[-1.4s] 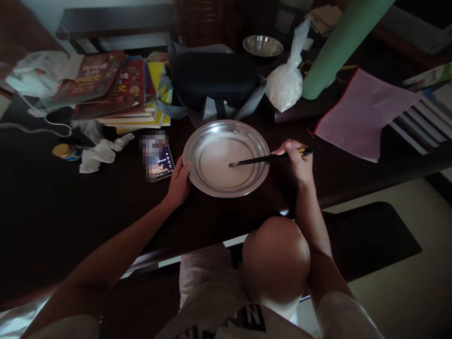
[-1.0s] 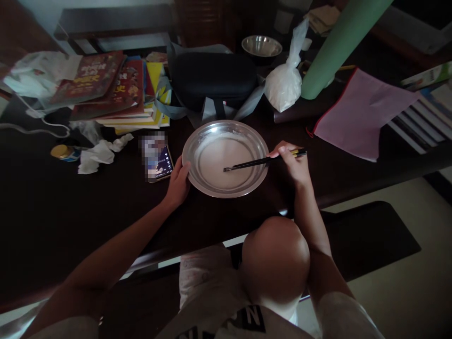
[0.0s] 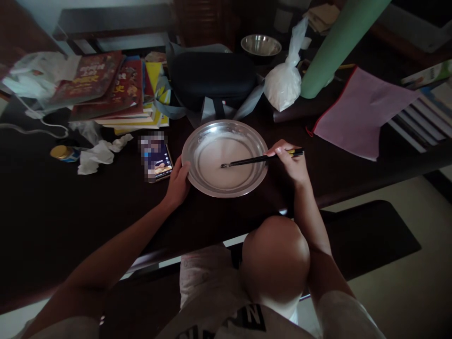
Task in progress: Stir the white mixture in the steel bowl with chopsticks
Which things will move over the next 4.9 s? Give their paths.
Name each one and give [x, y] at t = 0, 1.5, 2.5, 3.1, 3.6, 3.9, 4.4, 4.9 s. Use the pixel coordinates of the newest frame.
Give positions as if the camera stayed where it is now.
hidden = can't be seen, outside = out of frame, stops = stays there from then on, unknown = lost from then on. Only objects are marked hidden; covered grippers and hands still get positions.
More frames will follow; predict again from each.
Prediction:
black chopsticks: [262, 158] [263, 160] [263, 157] [263, 159] [271, 156] [270, 156] [262, 159] [269, 157]

